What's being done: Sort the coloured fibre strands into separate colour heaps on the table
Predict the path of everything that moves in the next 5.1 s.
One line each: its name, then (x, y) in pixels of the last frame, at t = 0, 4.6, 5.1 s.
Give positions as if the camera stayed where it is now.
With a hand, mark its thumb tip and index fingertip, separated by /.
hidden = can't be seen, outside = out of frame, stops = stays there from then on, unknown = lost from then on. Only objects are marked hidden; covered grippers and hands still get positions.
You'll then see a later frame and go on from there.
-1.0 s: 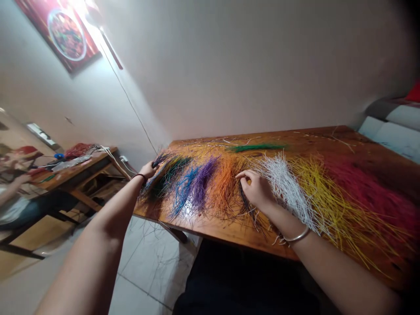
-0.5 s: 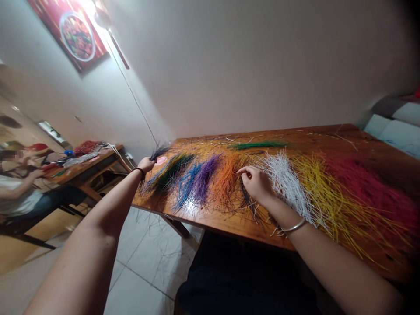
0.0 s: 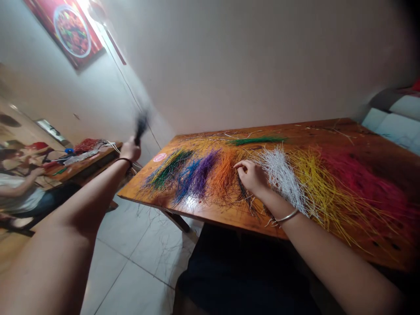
right hand: (240, 168)/(234, 169) (213, 188)/(211, 185) (243, 200)/(240, 196)

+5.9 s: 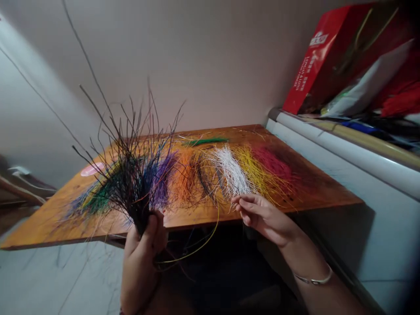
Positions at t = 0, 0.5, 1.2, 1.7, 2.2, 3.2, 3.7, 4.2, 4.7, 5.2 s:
bundle of dark mixed fibre strands: (139, 213) (117, 220) (119, 223) (143, 214) (147, 214) (124, 223) (142, 209) (152, 203) (136, 209) (142, 209)
long yellow fibre strand: (202, 245) (166, 241) (170, 252) (185, 257) (190, 255) (162, 259) (177, 232) (182, 210) (216, 190) (216, 179)
pale tan fibre strand: hidden hidden hidden (214, 241) (217, 238) (232, 240) (228, 227) hidden hidden hidden
orange fibre strand: hidden hidden (150, 281) (157, 275) (159, 274) (141, 283) (160, 263) (170, 248) (154, 254) (159, 255)
left hand: (156, 218)/(158, 224) (135, 219)/(138, 226) (135, 222)/(140, 226) (152, 216)/(158, 220) (156, 214)/(162, 218) (134, 222)/(139, 226) (151, 208)/(156, 213) (162, 201)/(166, 206) (144, 207)/(146, 210) (150, 207)/(153, 210)
right hand: (239, 203)/(233, 201) (256, 234)/(256, 239) (212, 164)/(209, 164) (187, 175)/(175, 165) (204, 192)/(203, 192) (218, 173)/(219, 177) (215, 171)/(213, 173) (202, 244)/(193, 228) (235, 191)/(238, 203) (210, 162)/(209, 167)

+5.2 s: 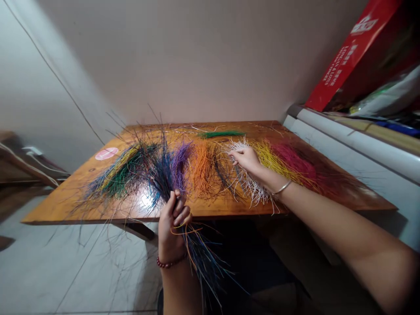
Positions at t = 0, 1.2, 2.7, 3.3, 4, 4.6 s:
bundle of dark mixed fibre strands: (168, 193) (191, 189) (197, 186) (196, 187) (103, 226) (204, 186)
orange fibre strand: (187, 241) (219, 233) (229, 226) (226, 228) (149, 294) (224, 237)
left hand: (176, 192)/(179, 195) (202, 188)/(203, 192) (207, 185)/(208, 191) (206, 185)/(208, 191) (125, 226)/(133, 232) (210, 187)/(215, 190)
right hand: (232, 153)/(230, 158) (224, 219)/(213, 213) (250, 192)/(246, 195) (349, 165)/(338, 174) (158, 150)/(157, 155) (212, 184)/(209, 179)

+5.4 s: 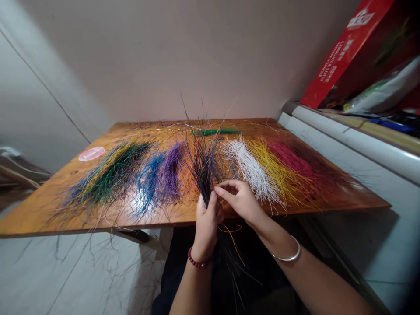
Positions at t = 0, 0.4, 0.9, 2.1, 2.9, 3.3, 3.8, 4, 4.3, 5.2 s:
bundle of dark mixed fibre strands: (205, 194) (207, 196) (209, 197) (212, 198) (211, 198) (212, 198) (204, 198) (193, 197) (178, 203) (197, 195)
orange fibre strand: (235, 245) (237, 247) (239, 252) (242, 250) (242, 249) (243, 248) (241, 242) (230, 238) (214, 253) (229, 240)
left hand: (216, 192)/(216, 196) (219, 194)/(218, 195) (220, 194)/(221, 199) (223, 195)/(222, 198) (220, 194)/(221, 203) (221, 194)/(222, 202) (216, 194)/(215, 205) (204, 192)/(202, 206) (192, 196)/(188, 212) (208, 190)/(208, 190)
right hand: (214, 189)/(214, 190) (215, 193)/(214, 190) (218, 192)/(219, 190) (221, 190)/(220, 188) (223, 190)/(222, 191) (227, 194)/(229, 198) (266, 189)/(257, 207) (310, 159)/(300, 183) (227, 149)/(235, 160) (209, 188)/(207, 188)

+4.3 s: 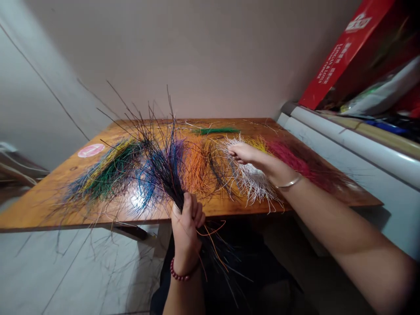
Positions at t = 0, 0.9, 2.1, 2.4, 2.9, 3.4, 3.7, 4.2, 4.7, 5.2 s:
bundle of dark mixed fibre strands: (178, 198) (197, 191) (187, 191) (184, 191) (193, 191) (191, 190) (184, 189) (178, 192) (190, 186) (191, 187)
orange fibre strand: (214, 245) (228, 234) (224, 234) (219, 234) (217, 236) (215, 239) (226, 185) (201, 168) hidden hidden
left hand: (193, 190)/(189, 206) (208, 186)/(208, 186) (198, 187)/(198, 198) (194, 187)/(193, 197) (202, 187)/(201, 189) (202, 186)/(199, 192) (195, 186)/(192, 196) (189, 188)/(186, 200) (202, 182)/(196, 190) (203, 183)/(194, 194)
right hand: (227, 146)/(235, 157) (209, 183)/(207, 183) (276, 133)/(270, 138) (226, 155)/(229, 158) (199, 205)/(201, 201) (216, 193)/(215, 198) (220, 158)/(220, 161) (199, 153)/(197, 159) (203, 173)/(202, 179) (205, 162)/(199, 170)

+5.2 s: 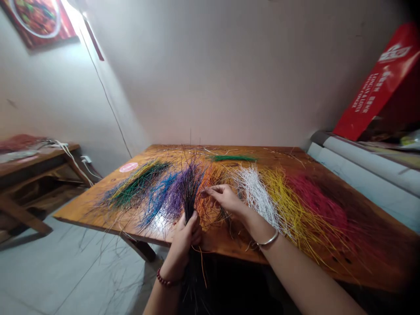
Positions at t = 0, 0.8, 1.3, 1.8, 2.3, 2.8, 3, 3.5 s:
bundle of dark mixed fibre strands: (189, 213) (178, 214) (169, 220) (184, 215) (188, 217) (181, 219) (179, 221) (172, 224)
left hand: (199, 211)/(192, 220) (188, 209)/(186, 219) (177, 214)/(179, 225) (192, 211)/(191, 218) (196, 214)/(197, 214) unknown
right hand: (204, 189)/(201, 196) (247, 159)/(244, 170) (199, 170)/(205, 178) (204, 187)/(204, 183) (189, 195)/(194, 202) (188, 202)/(192, 204) (188, 200)/(191, 204) (222, 152)/(224, 156)

